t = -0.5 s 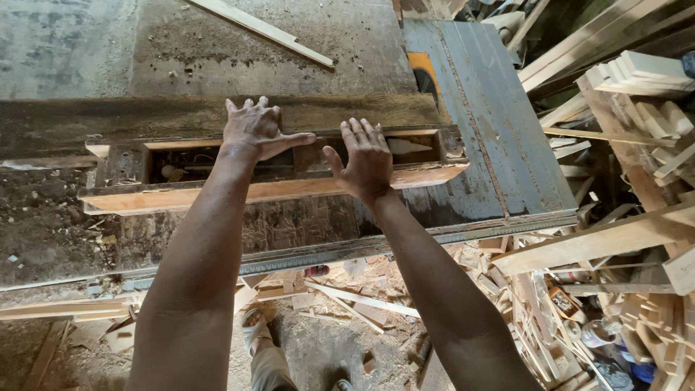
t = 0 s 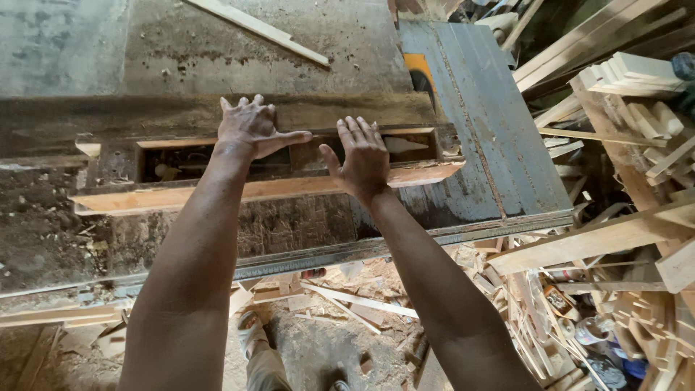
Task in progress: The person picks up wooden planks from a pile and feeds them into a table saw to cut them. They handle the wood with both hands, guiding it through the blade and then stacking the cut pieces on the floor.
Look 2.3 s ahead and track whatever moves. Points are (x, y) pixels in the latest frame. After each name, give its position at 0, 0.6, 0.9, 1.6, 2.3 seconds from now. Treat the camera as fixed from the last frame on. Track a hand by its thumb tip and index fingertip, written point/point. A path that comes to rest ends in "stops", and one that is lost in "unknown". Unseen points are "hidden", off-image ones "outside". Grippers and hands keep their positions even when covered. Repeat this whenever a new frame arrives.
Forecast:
long wooden box jig with pale plank: (278, 167) (276, 163) (274, 162) (271, 155) (271, 144)
left hand: (311, 143)/(272, 133) (311, 141)/(272, 131) (311, 138)/(272, 131) (312, 133)/(271, 131) (310, 121)/(269, 107)
right hand: (323, 156)/(341, 130) (321, 149)/(339, 125) (323, 146)/(339, 124) (321, 141)/(339, 116) (321, 127)/(336, 105)

